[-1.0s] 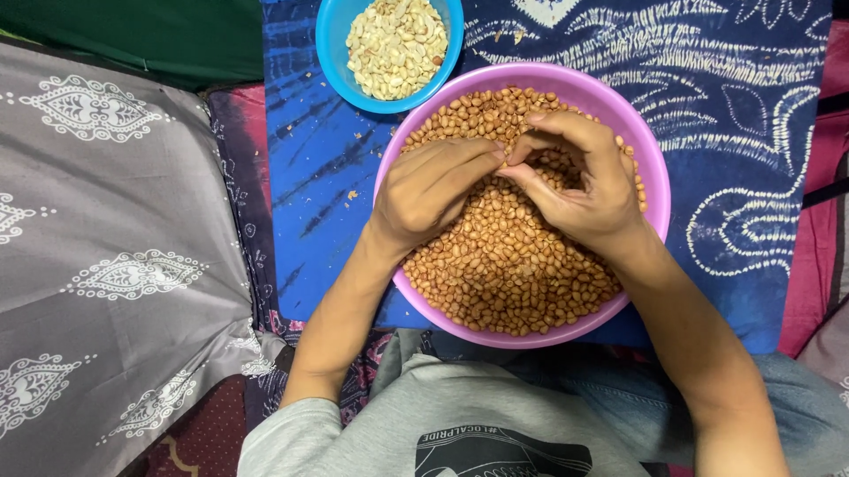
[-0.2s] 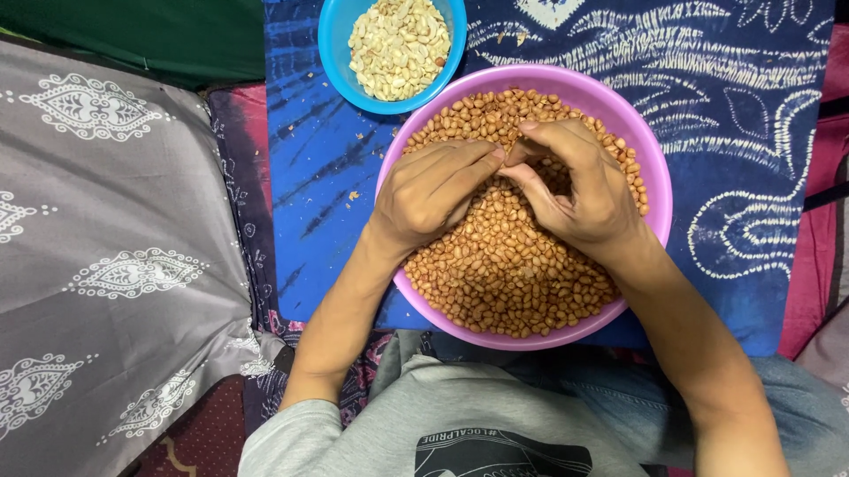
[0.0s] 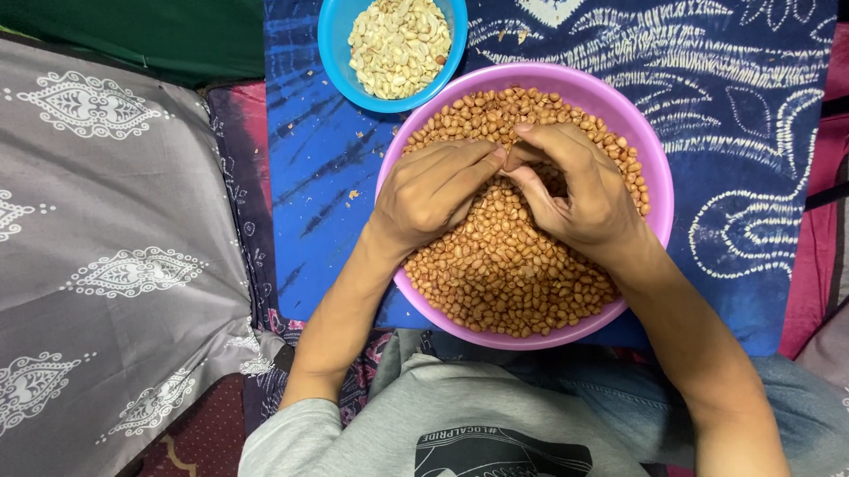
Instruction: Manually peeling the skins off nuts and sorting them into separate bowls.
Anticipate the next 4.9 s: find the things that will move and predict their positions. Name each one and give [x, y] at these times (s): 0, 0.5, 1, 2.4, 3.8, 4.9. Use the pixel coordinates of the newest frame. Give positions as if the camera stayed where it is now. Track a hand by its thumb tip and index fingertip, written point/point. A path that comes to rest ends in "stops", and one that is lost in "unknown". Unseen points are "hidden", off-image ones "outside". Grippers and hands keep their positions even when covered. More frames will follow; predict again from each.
small brown peanut: [507, 158] [506, 158] [508, 159] [506, 170] hidden [471, 141]
left hand: [483, 177]/[503, 158] [484, 172]/[502, 158] [487, 171]/[504, 160] [487, 171]/[507, 169] [471, 143]/[491, 135] [459, 143]/[464, 131]
right hand: [509, 159]/[522, 124] [516, 162]/[532, 123] [510, 166]/[526, 126] [502, 178]/[526, 144] [529, 144]/[521, 138] [487, 144]/[484, 136]

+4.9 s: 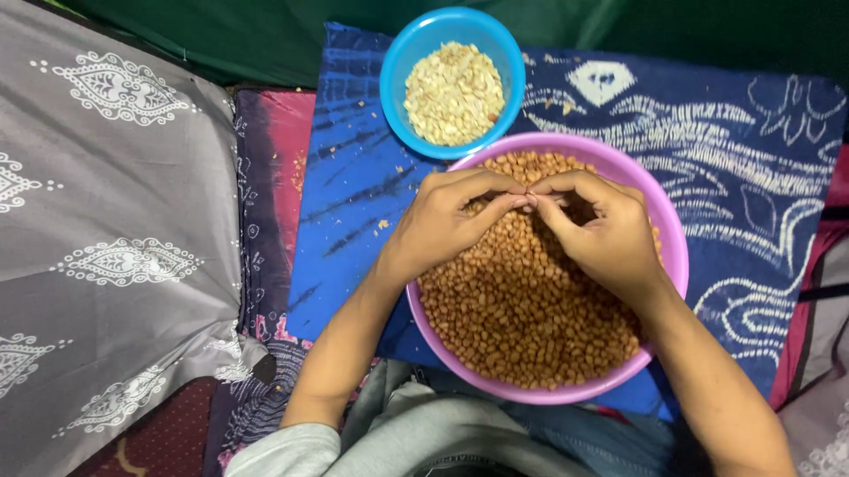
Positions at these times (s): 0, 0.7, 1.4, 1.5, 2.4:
small brown peanut: [527, 200] [492, 161] [546, 194] [547, 196] [552, 205]
left hand: [519, 202]/[525, 192] [489, 168]/[488, 142] [535, 191]/[546, 183] [537, 197]/[547, 189] [534, 198]/[557, 201]
right hand: [536, 203]/[536, 196] [523, 158]/[512, 149] [549, 198]/[550, 193] [551, 198]/[554, 195] [555, 207]/[572, 177]

